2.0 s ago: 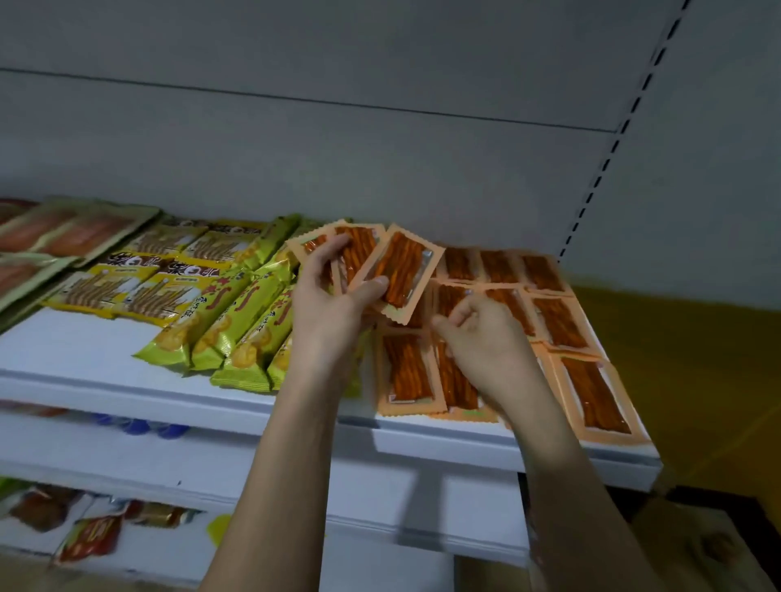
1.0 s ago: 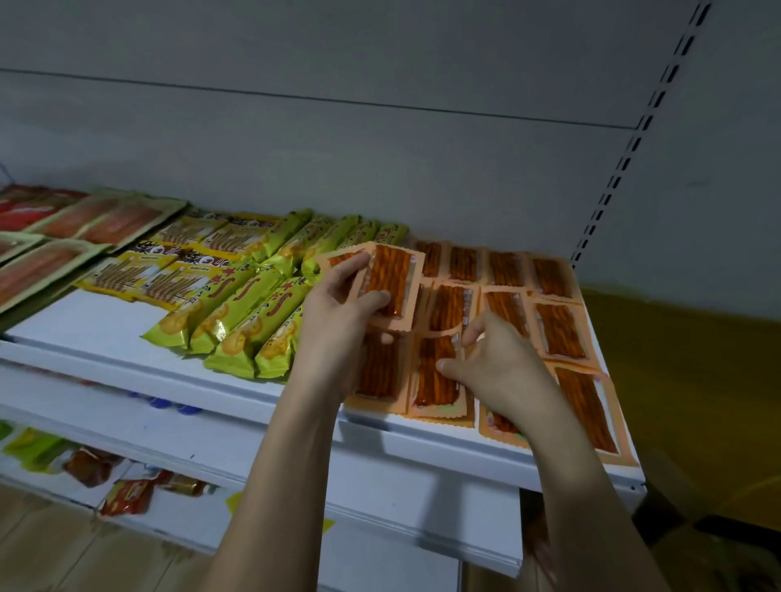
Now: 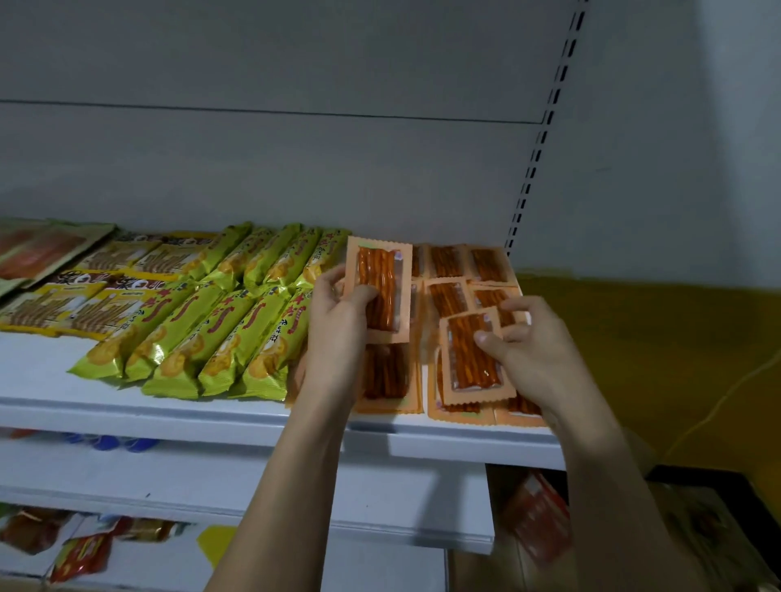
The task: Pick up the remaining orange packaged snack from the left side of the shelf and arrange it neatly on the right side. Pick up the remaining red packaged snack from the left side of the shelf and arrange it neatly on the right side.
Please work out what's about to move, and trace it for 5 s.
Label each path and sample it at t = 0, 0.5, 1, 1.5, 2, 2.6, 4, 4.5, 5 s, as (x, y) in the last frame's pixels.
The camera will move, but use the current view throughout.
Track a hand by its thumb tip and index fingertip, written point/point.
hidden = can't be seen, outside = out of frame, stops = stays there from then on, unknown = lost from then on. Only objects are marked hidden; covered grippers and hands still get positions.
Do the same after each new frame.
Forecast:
orange spicy-strip snack packet: (472, 355) (463, 393) (463, 393) (463, 393) (463, 393) hidden hidden hidden hidden
orange spicy-strip snack packet: (378, 289) (410, 293) (509, 320) (518, 372) (518, 372) hidden hidden hidden hidden
left hand: (371, 287)/(359, 262) (408, 286)/(410, 285) (440, 318)/(419, 282) (419, 413)/(421, 332) (312, 287)/(297, 274) outside outside outside outside
right hand: (476, 327)/(497, 299) (460, 329)/(490, 313) (519, 298)/(530, 279) (520, 332)/(543, 316) (306, 268)/(314, 281) outside outside outside outside

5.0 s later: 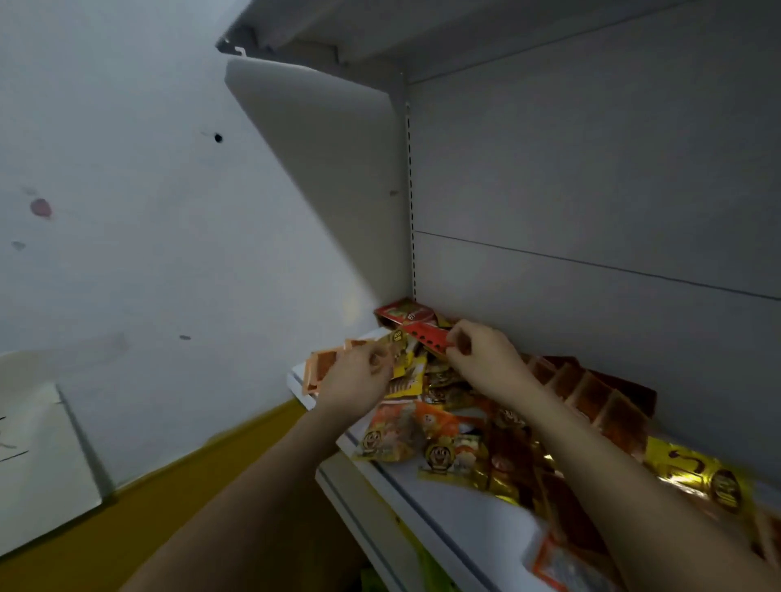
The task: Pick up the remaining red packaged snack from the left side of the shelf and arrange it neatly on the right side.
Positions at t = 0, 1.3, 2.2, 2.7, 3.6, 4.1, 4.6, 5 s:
red scallion snack bag: (428, 337) (368, 308) (362, 322) (382, 273) (445, 315) (406, 313) (429, 330) (470, 350)
red scallion snack bag: (404, 314) hidden (391, 293) (392, 242) (424, 290) (415, 313) (414, 321) (460, 322)
red scallion snack bag: (501, 373) (501, 373) (501, 373) (501, 373) (501, 373) (507, 341) (444, 335) (487, 372)
left hand: (391, 357)/(388, 356) (351, 295)/(350, 289) (342, 306)/(334, 280) (374, 258)/(378, 251) (429, 300)/(434, 279) (419, 326)/(423, 317) (438, 336)/(446, 325) (467, 373)/(474, 362)
right hand: (448, 349)/(449, 346) (368, 298)/(371, 285) (407, 300)/(410, 303) (405, 241)/(405, 248) (509, 332)/(514, 341) (500, 346)/(512, 355) (445, 303)/(443, 318) (512, 384)/(528, 375)

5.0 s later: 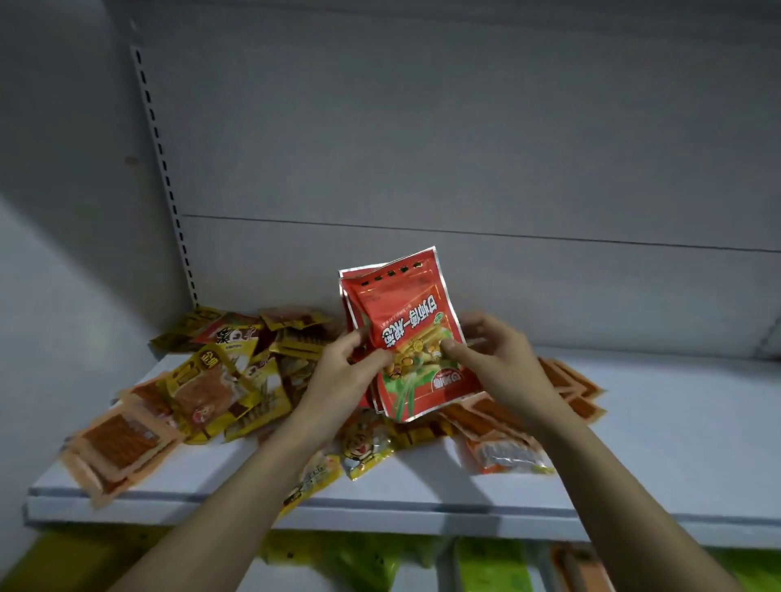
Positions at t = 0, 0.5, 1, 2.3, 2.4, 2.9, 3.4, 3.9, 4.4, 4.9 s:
red scallion snack bag: (355, 330) (583, 397) outside outside outside outside outside outside outside outside
red scallion snack bag: (372, 299) outside outside outside outside outside outside outside outside outside
red scallion snack bag: (412, 338) outside outside outside outside outside stops
left hand: (393, 348)/(400, 333) outside/(771, 531) outside outside outside outside outside outside outside outside
right hand: (445, 338)/(449, 325) outside outside outside outside outside outside outside outside outside

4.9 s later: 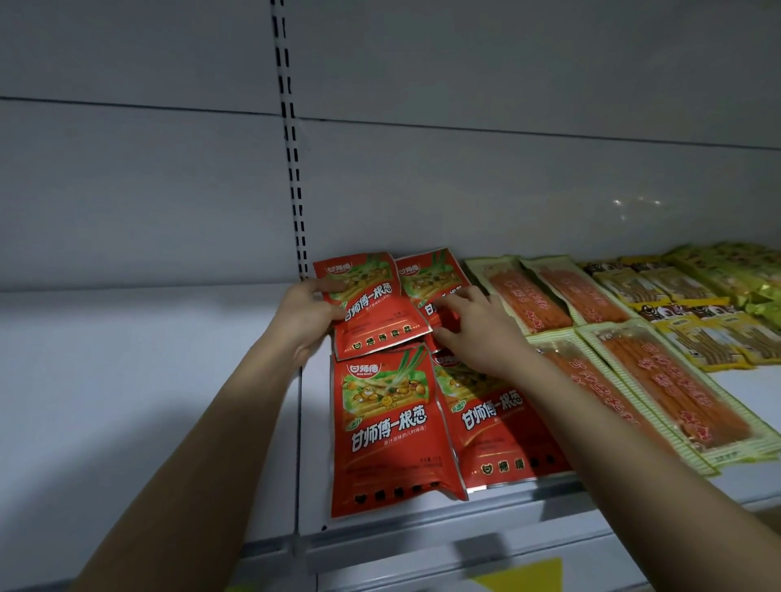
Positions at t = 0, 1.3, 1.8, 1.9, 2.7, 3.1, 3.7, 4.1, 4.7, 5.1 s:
left hand: (346, 310)/(344, 290) (330, 323)/(300, 301) outside outside unknown
right hand: (431, 324)/(433, 293) (370, 316)/(367, 295) outside outside unknown

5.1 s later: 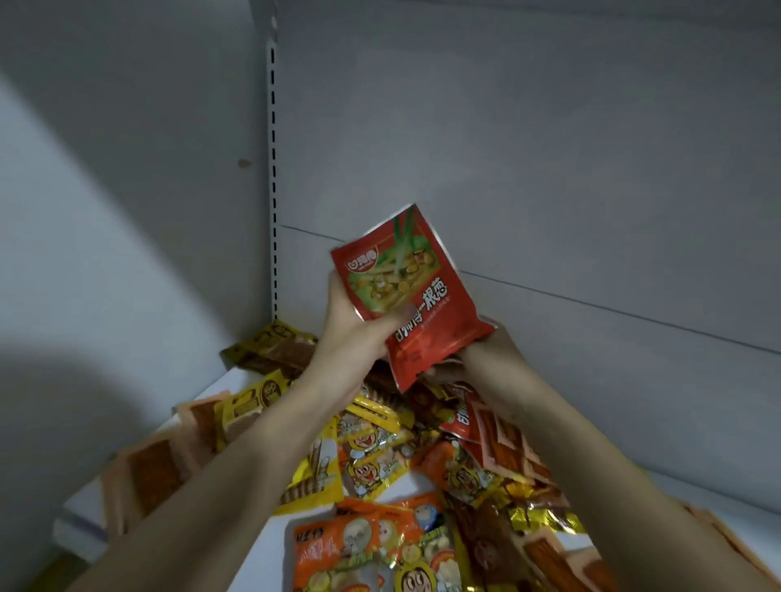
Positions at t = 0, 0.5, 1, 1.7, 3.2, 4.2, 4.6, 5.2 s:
red scallion snack bag: (409, 297) (428, 366) (387, 381) (427, 332) outside outside outside outside
red scallion snack bag: hidden (459, 433) (478, 457) (572, 379) outside outside hidden hidden
left hand: (416, 302)/(376, 268) (426, 365)/(402, 330) (389, 378)/(377, 339) (429, 321)/(437, 309) outside outside outside unknown
right hand: (435, 337)/(422, 327) (453, 448)/(452, 414) (464, 414)/(474, 424) (602, 359)/(608, 353) outside outside unknown

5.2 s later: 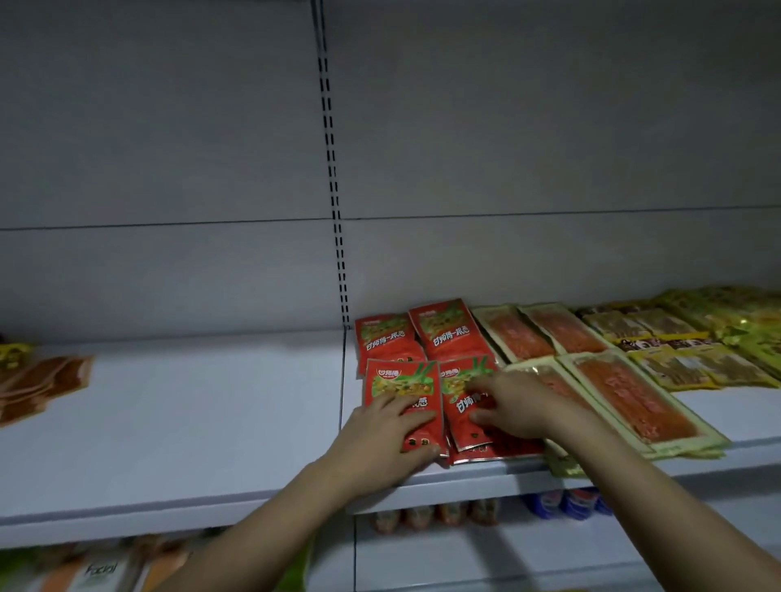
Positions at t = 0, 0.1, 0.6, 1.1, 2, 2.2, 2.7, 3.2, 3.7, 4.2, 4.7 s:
red scallion snack bag: (405, 405) (405, 402) (392, 414) hidden hidden hidden hidden hidden hidden hidden hidden
left hand: (439, 442)/(436, 401) (442, 436)/(436, 396) (257, 398)/(250, 388) outside outside outside outside outside outside outside outside
right hand: (466, 414)/(461, 385) (464, 407)/(461, 381) (299, 375)/(299, 384) outside outside outside outside outside outside outside outside

